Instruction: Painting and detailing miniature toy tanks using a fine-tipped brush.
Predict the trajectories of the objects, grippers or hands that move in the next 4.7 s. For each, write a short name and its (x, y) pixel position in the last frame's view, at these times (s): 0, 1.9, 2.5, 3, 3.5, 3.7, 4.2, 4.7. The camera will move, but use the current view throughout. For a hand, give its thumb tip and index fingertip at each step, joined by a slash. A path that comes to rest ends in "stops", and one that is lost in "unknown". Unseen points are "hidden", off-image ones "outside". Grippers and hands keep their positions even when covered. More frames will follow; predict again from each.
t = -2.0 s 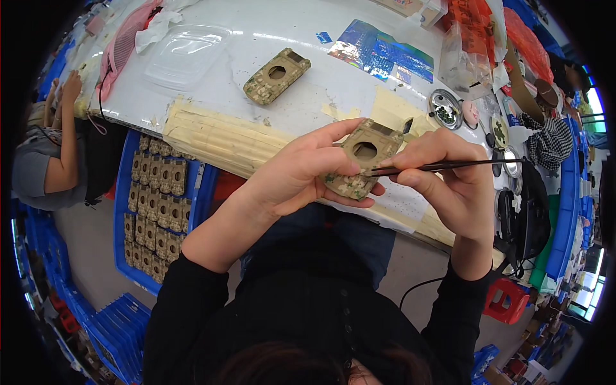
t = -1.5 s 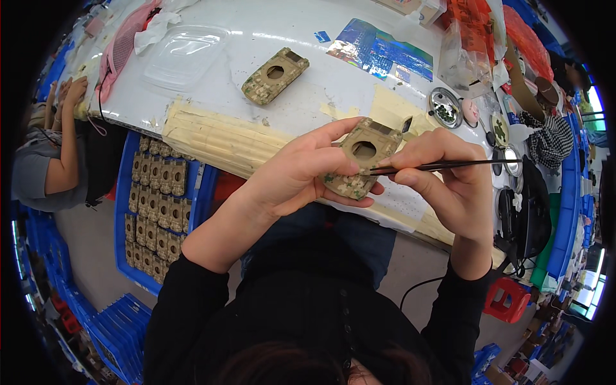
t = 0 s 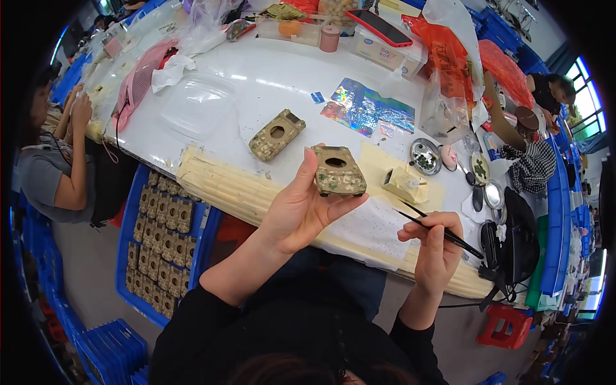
camouflage toy tank hull: (338, 170) (363, 208) (363, 208) (363, 208) (363, 207) (362, 207) (359, 207) (221, 143)
black tweezers: (443, 231) (432, 254) (432, 253) (435, 252) (435, 251) (435, 251) (441, 248) (478, 250)
left hand: (305, 151)/(341, 153) (329, 177)/(372, 190) unknown
right hand: (437, 227)/(425, 222) (403, 245)/(398, 226) (401, 244)/(398, 225) (405, 243)/(398, 228) (404, 242)/(399, 227) (405, 242)/(398, 227) (425, 243)/(408, 228) (478, 244)/(465, 230)

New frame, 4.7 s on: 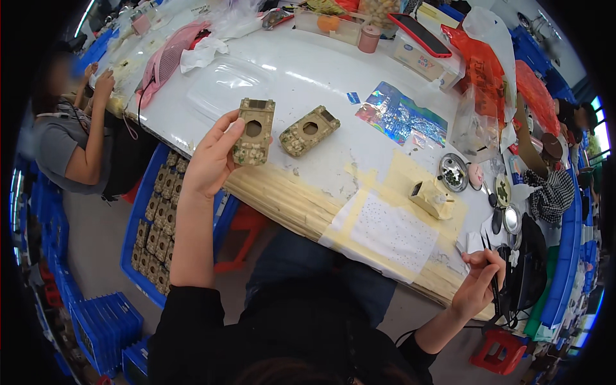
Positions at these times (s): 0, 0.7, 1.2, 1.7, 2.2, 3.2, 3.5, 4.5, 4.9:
camouflage toy tank hull: (253, 132) (276, 116) stops
black tweezers: (493, 274) (479, 274) (470, 273) (455, 273) (471, 279) (476, 292) stops
clear plastic lid: (227, 90) (227, 90) (227, 90) (227, 90) (227, 90) (227, 90) (220, 89) (274, 14) outside
left hand: (240, 120)/(253, 112) (272, 107)/(265, 98) (274, 120)/(283, 95) (341, 141)/(416, 185) (225, 135)/(220, 128) (196, 103)/(196, 110) (186, 103)/(186, 106) (226, 23)/(226, 26) outside/(302, 1)
right hand: (494, 269)/(484, 253) (476, 262)/(468, 254) (462, 262)/(457, 255) (444, 261)/(439, 252) (465, 266)/(460, 257) (478, 277)/(477, 268) stops

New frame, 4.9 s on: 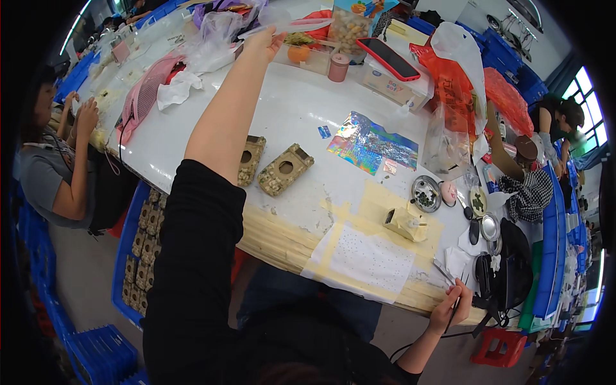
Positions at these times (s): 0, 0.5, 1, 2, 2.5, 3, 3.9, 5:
camouflage toy tank hull: (286, 169) (286, 169) (286, 169) (286, 169) (286, 169) (286, 169) (286, 169) (326, 162)
black tweezers: (456, 303) (455, 301) (455, 302) hidden hidden hidden (458, 328) (443, 322)
clear plastic lid: (289, 25) (291, 21) (300, 29) (313, 37) (313, 37) (313, 37) hidden hidden
left hand: (272, 28)/(272, 30) (266, 13)/(266, 19) (287, 21)/(284, 32) unknown

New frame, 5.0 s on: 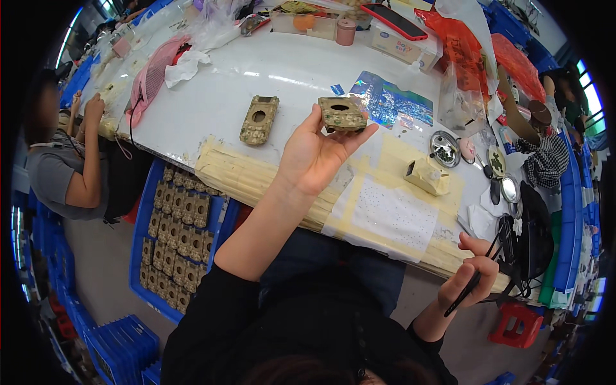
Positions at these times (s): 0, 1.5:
camouflage toy tank hull: (342, 115) (312, 138)
black tweezers: (474, 278) (454, 274)
left hand: (317, 107)/(348, 103) (210, 97)/(198, 92)
right hand: (468, 265)/(468, 262) (440, 256)/(441, 258)

